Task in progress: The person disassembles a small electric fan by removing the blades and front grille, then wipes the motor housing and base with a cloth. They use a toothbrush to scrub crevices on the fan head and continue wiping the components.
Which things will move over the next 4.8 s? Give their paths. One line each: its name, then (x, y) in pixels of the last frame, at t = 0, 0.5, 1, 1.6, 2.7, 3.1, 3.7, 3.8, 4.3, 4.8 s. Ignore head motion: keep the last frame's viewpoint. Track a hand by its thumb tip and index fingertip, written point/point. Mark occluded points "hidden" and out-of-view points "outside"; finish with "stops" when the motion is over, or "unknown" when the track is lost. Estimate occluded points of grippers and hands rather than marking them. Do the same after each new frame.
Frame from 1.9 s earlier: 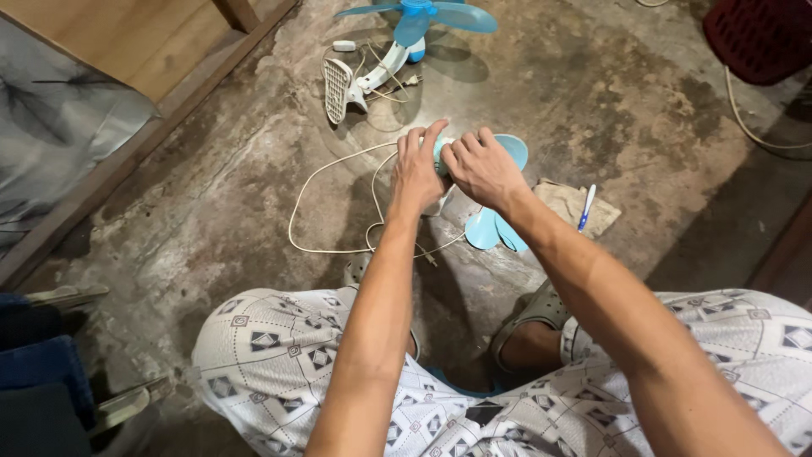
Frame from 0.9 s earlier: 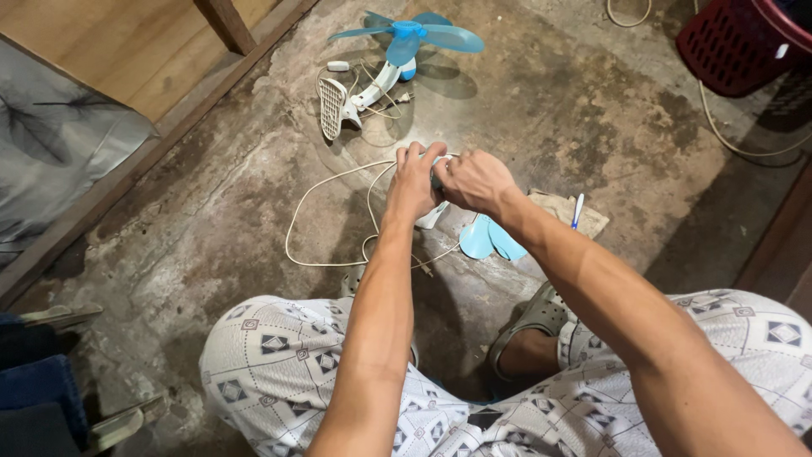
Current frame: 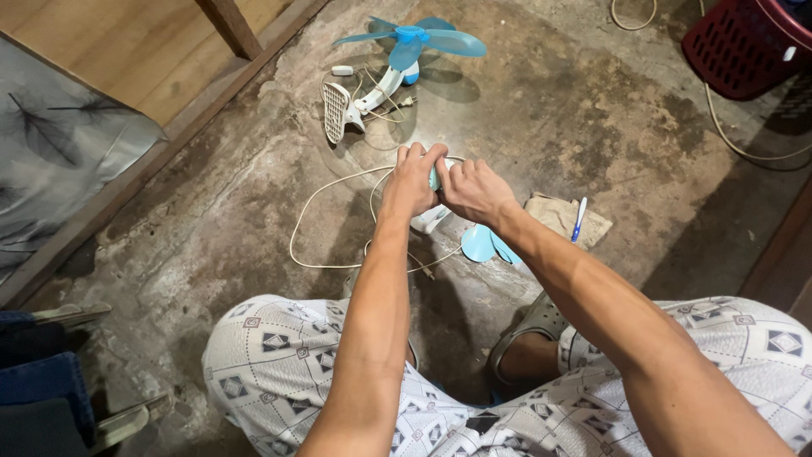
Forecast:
white and mint clip fan body: (435, 193) (434, 191) (434, 191) (433, 186) (420, 183) (420, 183) (420, 183) (420, 183) (420, 183) (428, 177)
beige cloth: (568, 221) (568, 221) (568, 221) (568, 221) (568, 221) (568, 221) (556, 233) (555, 239) (560, 233) (560, 233)
blue and white toothbrush: (579, 221) (579, 221) (579, 221) (579, 221) (579, 221) (589, 213) (574, 235) (577, 243) (560, 256) (556, 248)
light blue fan blade: hidden hidden hidden (495, 191) (503, 236) (503, 236) (498, 256) (498, 255) (491, 241) (471, 245)
light blue fan blade: (477, 244) (477, 244) (477, 244) (477, 244) (477, 244) (491, 239) (493, 256) (492, 255) (476, 263) (467, 267)
left hand: (433, 185)/(445, 152) (432, 193)/(442, 154) (433, 195)/(439, 151) (437, 189)/(429, 144) (429, 239)/(425, 239) (490, 241)/(484, 227) (480, 262)/(501, 233) (480, 258)/(494, 229) (483, 253)/(482, 212) (426, 198)/(399, 196)
right hand: (451, 187)/(447, 156) (443, 190)/(443, 160) (441, 195)/(439, 154) (472, 181)/(478, 150) (528, 254)/(524, 250) (554, 253)/(556, 255) (531, 264)/(542, 262) (536, 268)/(544, 267) (548, 256)/(548, 258) (504, 243)/(509, 237)

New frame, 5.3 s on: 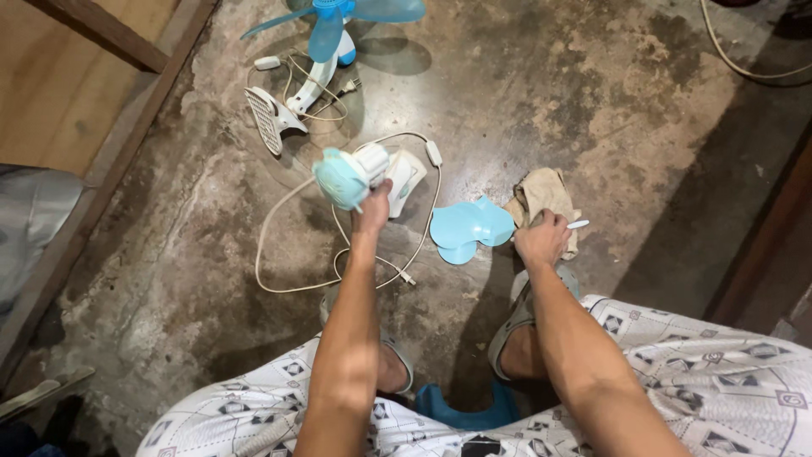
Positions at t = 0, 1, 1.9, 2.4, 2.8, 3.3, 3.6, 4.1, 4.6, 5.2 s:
white and mint clip fan body: (370, 178) (367, 200) (360, 215) (363, 252) (373, 242) (402, 360) (410, 279) (440, 288) (419, 293) (429, 366)
beige cloth: (547, 203) (525, 207) (512, 141) (475, 188) (463, 206) (477, 201) (493, 196) (538, 150) (414, 241) (465, 271)
blue and white toothbrush: (563, 227) (512, 244) stops
left hand: (390, 178)/(379, 170) (382, 200)/(368, 182) (406, 158)/(383, 107) (432, 192)/(416, 157) (415, 188)/(402, 174) (473, 246)/(455, 191) (460, 213)/(435, 160) (481, 199)/(447, 161) (435, 190)/(421, 158) (474, 227)/(441, 191)
right hand: (526, 229)/(544, 209) (515, 212)/(535, 197) (580, 76)/(560, 71) (507, 125)/(452, 102) (457, 147)/(443, 135) (479, 121)/(470, 115) (523, 137)/(497, 132) (556, 166)/(529, 142) (413, 255)/(418, 203) (449, 279)/(464, 222)

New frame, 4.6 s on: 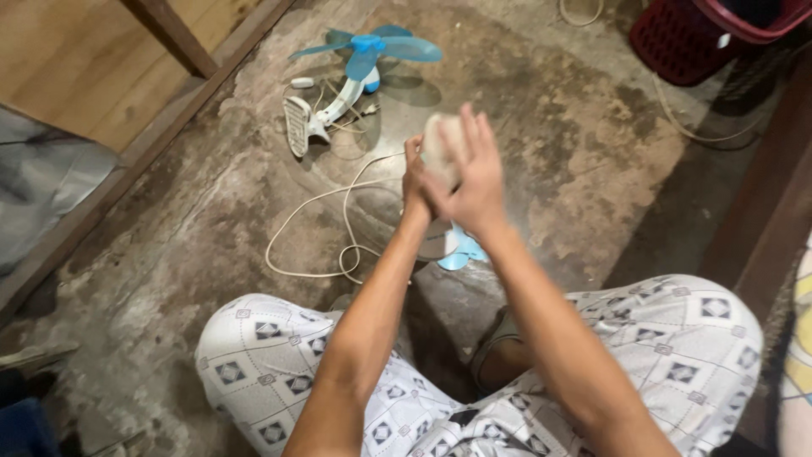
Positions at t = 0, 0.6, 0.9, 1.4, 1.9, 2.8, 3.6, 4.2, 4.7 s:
white and mint clip fan body: (438, 190) (449, 199) (463, 187) (448, 188) (445, 192) (458, 189) (458, 193) (441, 167) (475, 178)
beige cloth: (440, 147) (477, 158) (502, 163) (458, 151) (453, 160) (489, 196) (479, 215) (455, 202) (484, 187)
left hand: (446, 153)/(438, 129) (477, 168)/(457, 133) (478, 179)/(468, 146) (461, 170)/(455, 148) (461, 157)/(453, 140) (477, 179)/(453, 138) (483, 187)/(464, 141) (471, 160)/(456, 145) (467, 159)/(446, 120)
right hand: (434, 170)/(444, 128) (464, 170)/(477, 136) (503, 164)/(508, 128) (461, 177)/(468, 145) (450, 180)/(456, 148) (517, 151)/(494, 148) (519, 147)/(480, 158) (440, 208)/(444, 187) (461, 205)/(460, 185)

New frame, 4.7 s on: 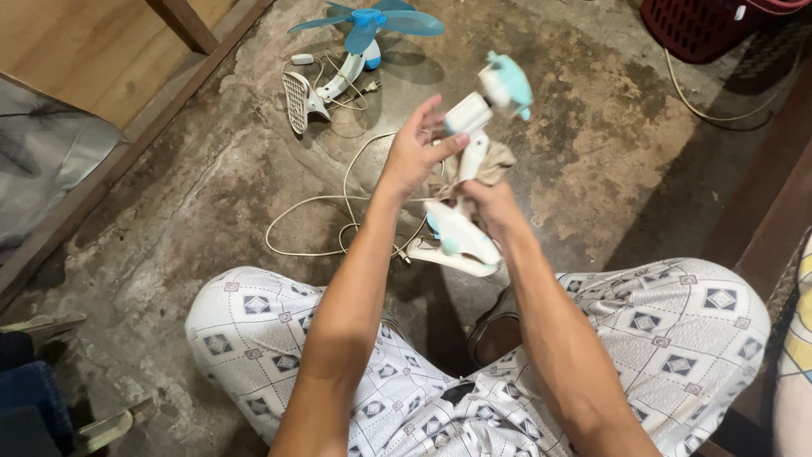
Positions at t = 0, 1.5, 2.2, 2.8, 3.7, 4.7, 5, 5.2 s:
white and mint clip fan body: (473, 159) (450, 156) (454, 169) (466, 178) (464, 169) (449, 171) (471, 171) (489, 171)
beige cloth: (482, 168) (504, 132) (489, 154) (527, 101) (551, 103) (482, 152) (512, 153) (520, 162)
left hand: (464, 138)/(444, 98) (459, 156)/(447, 142) (467, 171)/(446, 130) (489, 176)/(459, 111) (487, 180)/(455, 101) (449, 160)/(449, 104) (487, 187)/(465, 106) (506, 180)/(467, 134)
right hand: (459, 186)/(458, 167) (453, 155)/(471, 126) (480, 138)/(473, 135) (548, 105)/(525, 96) (557, 124)/(544, 99) (463, 151)/(456, 150) (497, 144)/(484, 136) (542, 135)/(517, 121)

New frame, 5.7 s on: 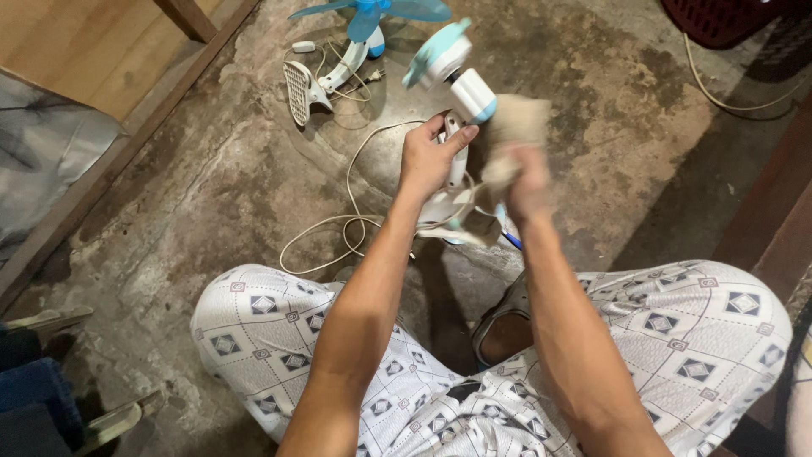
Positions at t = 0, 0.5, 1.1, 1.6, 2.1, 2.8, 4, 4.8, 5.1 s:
white and mint clip fan body: (457, 142) (459, 164) (452, 175) (412, 150) (446, 139) (397, 116) (390, 126) (403, 113) (363, 116)
beige cloth: (515, 137) (474, 183) (480, 194) (514, 131) (458, 157) (461, 196) (473, 190) (514, 157) (480, 160)
left hand: (473, 132)/(466, 123) (474, 155)/(475, 141) (495, 153)/(491, 154) (419, 106)/(424, 110) (459, 122)/(439, 107) (401, 91)/(402, 94) (364, 89)/(388, 99) (461, 116)/(455, 114) (412, 99)/(409, 100)
right hand: (521, 143)/(505, 141) (456, 193)/(452, 178) (464, 203)/(460, 187) (523, 141)/(519, 131) (451, 183)/(465, 182) (448, 208)/(443, 186) (494, 154)/(460, 152) (512, 139)/(500, 141) (472, 154)/(459, 146)

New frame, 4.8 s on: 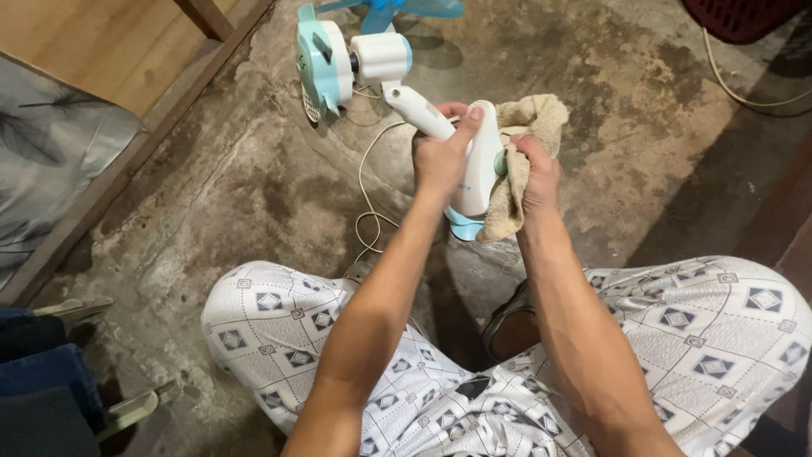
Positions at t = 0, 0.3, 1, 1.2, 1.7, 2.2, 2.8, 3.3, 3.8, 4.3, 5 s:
white and mint clip fan body: (414, 108) (372, 110) (392, 105) (388, 102) (413, 122) (395, 98) (427, 110) (403, 113) (404, 122) (405, 118) (435, 132)
beige cloth: (523, 155) (489, 157) (522, 149) (509, 136) (467, 196) (508, 133) (475, 210) (471, 179) (455, 203) (482, 183) (431, 236)
left hand: (472, 112)/(466, 110) (422, 93)/(419, 95) (446, 111)/(432, 86) (429, 125)/(427, 92) (439, 149)/(432, 135) (438, 103)/(421, 105) (459, 128)/(438, 115) (441, 130)/(421, 114) (441, 140)/(423, 127) (438, 140)/(420, 123) (453, 161)/(447, 135)
right hand: (522, 136)/(509, 138) (482, 150)/(469, 143) (556, 164)/(515, 125) (527, 156)/(505, 137) (483, 237)/(461, 222) (498, 165)/(497, 123) (472, 186)/(468, 172) (483, 177)/(481, 156) (459, 180)/(457, 161) (495, 161)/(488, 150) (443, 233)/(452, 218)

